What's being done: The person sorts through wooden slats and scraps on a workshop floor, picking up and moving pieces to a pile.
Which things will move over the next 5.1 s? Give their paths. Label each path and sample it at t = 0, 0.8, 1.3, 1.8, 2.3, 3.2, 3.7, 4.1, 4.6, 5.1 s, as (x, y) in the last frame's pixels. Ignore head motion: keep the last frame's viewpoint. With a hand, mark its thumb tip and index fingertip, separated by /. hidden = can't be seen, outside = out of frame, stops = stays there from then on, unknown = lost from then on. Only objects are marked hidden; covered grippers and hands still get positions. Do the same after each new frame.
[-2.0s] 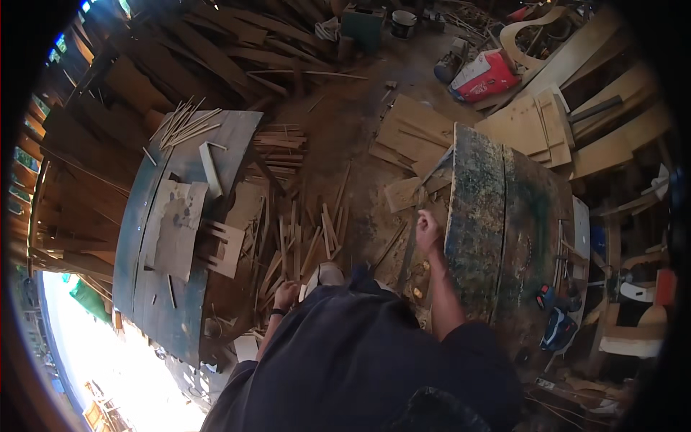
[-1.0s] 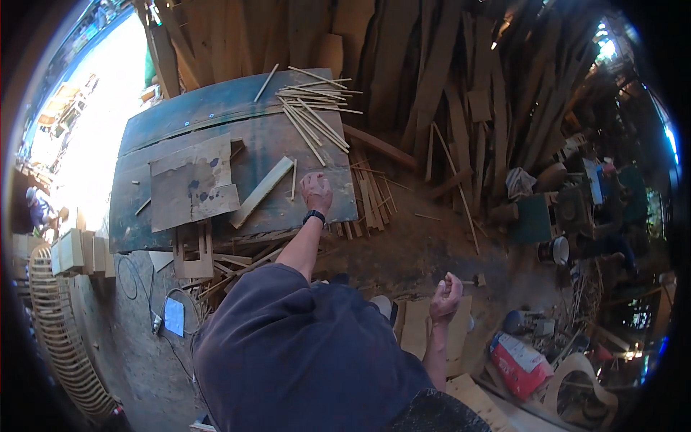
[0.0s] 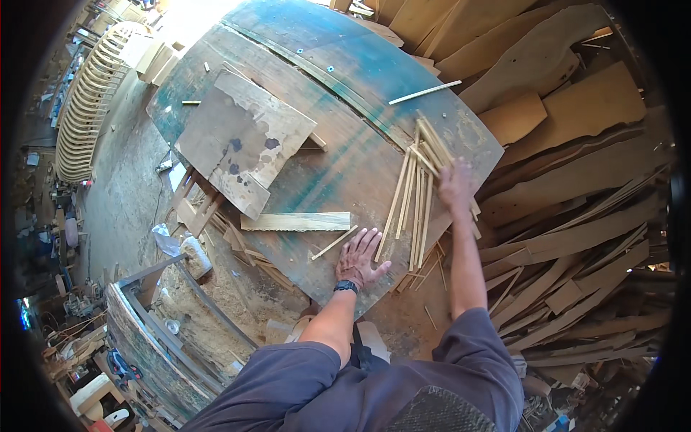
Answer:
bunch of thin wooden sticks: (419, 189) (399, 200) (387, 189) (372, 176) (372, 218) (372, 218) (372, 218) (372, 218) hidden hidden
single pale thin stick: (424, 92) (418, 94) (417, 179) hidden hidden hidden hidden hidden hidden hidden
pale rough-edged slat: (296, 221) (296, 221) (296, 221) (296, 221) (297, 205) (391, 316) (393, 237) (384, 212) stops
short thin stick: (335, 242) (335, 242) (335, 242) (335, 242) (335, 242) (335, 242) (374, 316) (395, 281) (398, 239) (432, 227)
handful of thin wooden sticks: hidden hidden hidden hidden hidden (430, 320) (430, 320) (430, 320) (426, 321) (445, 267)
left hand: (387, 264)/(378, 233) (385, 265)/(376, 236) (388, 260)/(378, 231) (393, 259)/(376, 228) (368, 278)/(363, 255) (310, 289)/(306, 276) (356, 310)/(355, 302) (390, 275)/(382, 278) (400, 236)/(391, 235) (419, 236)/(416, 232)
right hand: (443, 171)/(457, 159) (431, 107)/(429, 101) (366, 222)/(395, 178) (376, 207)/(395, 181) (330, 219)/(331, 189) (378, 338)/(388, 344) (381, 306)/(384, 310) (406, 323)/(409, 322) (423, 320)/(428, 316) (433, 269)/(446, 269)

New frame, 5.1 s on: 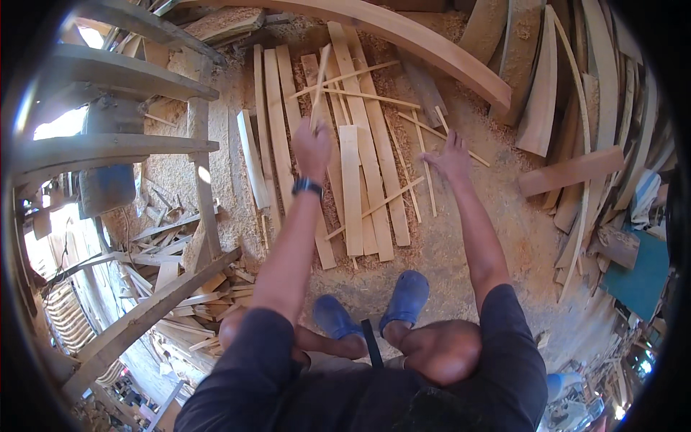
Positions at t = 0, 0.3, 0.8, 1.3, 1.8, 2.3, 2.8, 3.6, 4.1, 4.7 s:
short thin stick: (321, 84) (353, 78) (267, 104) (256, 161) (253, 180) (255, 159) (242, 108) hidden hidden hidden
handful of thin wooden sticks: (445, 127) (432, 157) (409, 198) (473, 197) (416, 145) (402, 147) (410, 141) (344, 24) (200, 140) (167, 333)
short flat light slat: (351, 190) (351, 190) (351, 190) (370, 185) (375, 194) stops
left hand: (324, 123)/(317, 123) (331, 93)/(327, 83) (259, 154)/(255, 164) (257, 207)/(256, 217) (264, 212)/(266, 227) (262, 210)/(266, 224) (258, 178)/(268, 184) (336, 127)/(349, 112) (211, 312)/(175, 215) (230, 412)/(203, 372)
right hand: (428, 150)/(450, 131) (436, 165)/(441, 157) (405, 198)/(401, 194) (482, 202)/(478, 196) (425, 171)/(430, 165) (410, 179)/(417, 171) (422, 176)/(430, 168) (359, 77)/(354, 73) (256, 191)/(254, 164) (238, 339)/(231, 326)

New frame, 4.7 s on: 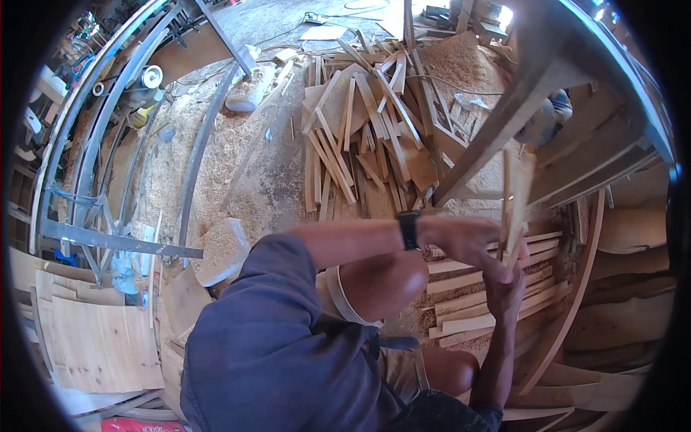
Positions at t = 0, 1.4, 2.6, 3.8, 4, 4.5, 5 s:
handful of thin wooden sticks: (516, 211) (426, 208) (353, 185) stops
square wooden board: (337, 106) (340, 104) (277, 105) (277, 117) (272, 116) (271, 106) (273, 94)
narrow wooden slat: hidden (404, 78) (412, 79) (489, 292) (498, 276) stops
left hand: (506, 282)/(520, 259) (340, 123)/(325, 134) (270, 107)/(264, 107) (262, 106)/(257, 112) stops
right hand: (488, 264)/(495, 259) (428, 234)/(437, 235) (414, 91)/(425, 95) (443, 286)/(450, 290) (463, 274)/(468, 277) (392, 76)/(400, 72) (377, 61)/(396, 61)

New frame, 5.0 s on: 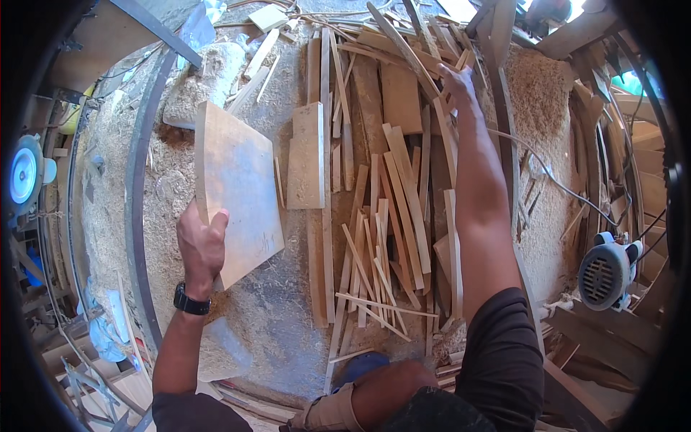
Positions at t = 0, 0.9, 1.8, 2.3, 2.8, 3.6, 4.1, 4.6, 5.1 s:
square wooden board: (238, 192) (242, 191) (275, 185) (349, 249) (450, 414) (533, 355) (531, 328) stops
short wooden offcut: (456, 71) (438, 267) (500, 367) stops
long wooden slat: (327, 184) (327, 184) (327, 184) (327, 184) (327, 184) (327, 184) (327, 184) (326, 204) (346, 189)
left hand: (220, 214)/(213, 213) (220, 195)/(214, 188) (252, 177)/(238, 172) (290, 282)/(286, 253) outside (364, 321)/(358, 307) (332, 286)/(298, 268) (324, 285)/(302, 269) (380, 294)/(367, 276)
right hand: (432, 67)/(457, 70) (426, 330)/(429, 316) (471, 381)/(472, 380) (462, 374)/(461, 370) (470, 426)/(502, 399) (533, 368)/(542, 361) (523, 349)/(539, 337) (519, 380)/(528, 372) (514, 387)/(522, 378)

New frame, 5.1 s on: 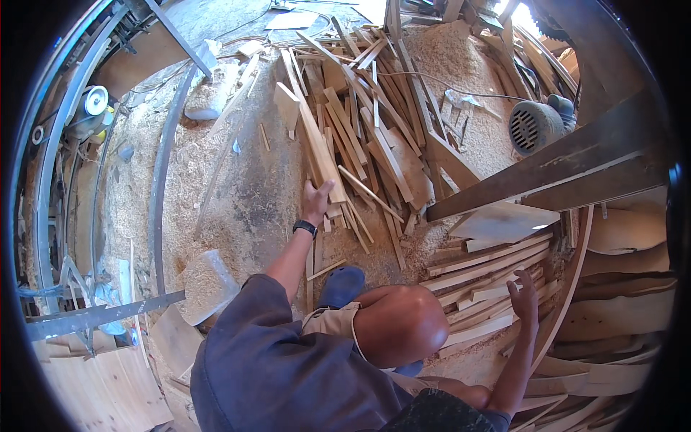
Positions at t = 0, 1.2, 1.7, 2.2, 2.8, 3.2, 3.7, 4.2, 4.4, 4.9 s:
long wooden slat: (314, 140) (437, 178) hidden hidden hidden hidden hidden hidden hidden hidden
left hand: (336, 183)/(328, 181) (397, 244)/(393, 235) (435, 309)/(447, 294) (405, 274)/(405, 258) outside/(497, 429) outside/(452, 431) outside outside outside outside
right hand: (513, 285)/(519, 274) (514, 284)/(522, 272) (470, 329)/(478, 313) (459, 324)/(458, 321) outside outside outside outside outside outside

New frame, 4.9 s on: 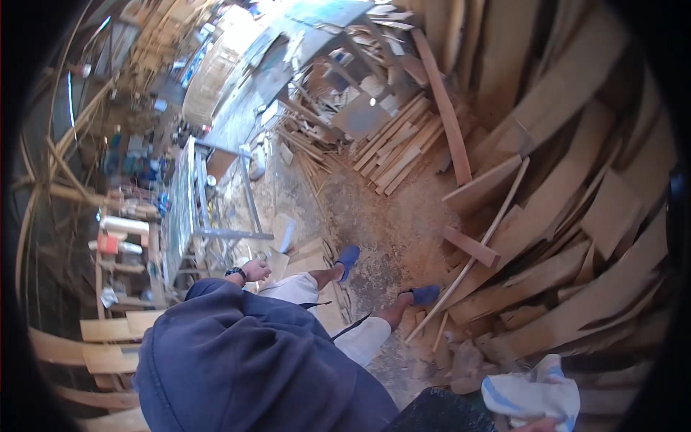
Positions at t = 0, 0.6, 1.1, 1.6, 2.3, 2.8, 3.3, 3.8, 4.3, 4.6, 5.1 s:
white striped woven sack: (531, 396) (547, 287) (363, 155) (294, 155) (234, 134) (219, 113) (205, 85) (207, 75) (212, 69) (218, 64) (226, 49)
left hand: (269, 270)/(268, 274) (277, 298)/(281, 299) (279, 319)/(284, 323) (236, 263)/(240, 265) (225, 187)/(228, 189) (209, 143)/(213, 144) (194, 97)/(197, 96) (202, 74)/(206, 72) (203, 62)/(207, 60) (207, 57)/(208, 56) (214, 51)/(216, 50)
right hand: (565, 370)/(571, 370) (588, 233)/(601, 226) (340, 102)/(359, 96) (278, 132)/(289, 129) (226, 108)/(233, 107) (217, 95)/(221, 93) (202, 81)/(203, 79) (203, 74)/(203, 73) (218, 68)/(223, 56) (232, 58)/(235, 56) (240, 39)/(240, 37)

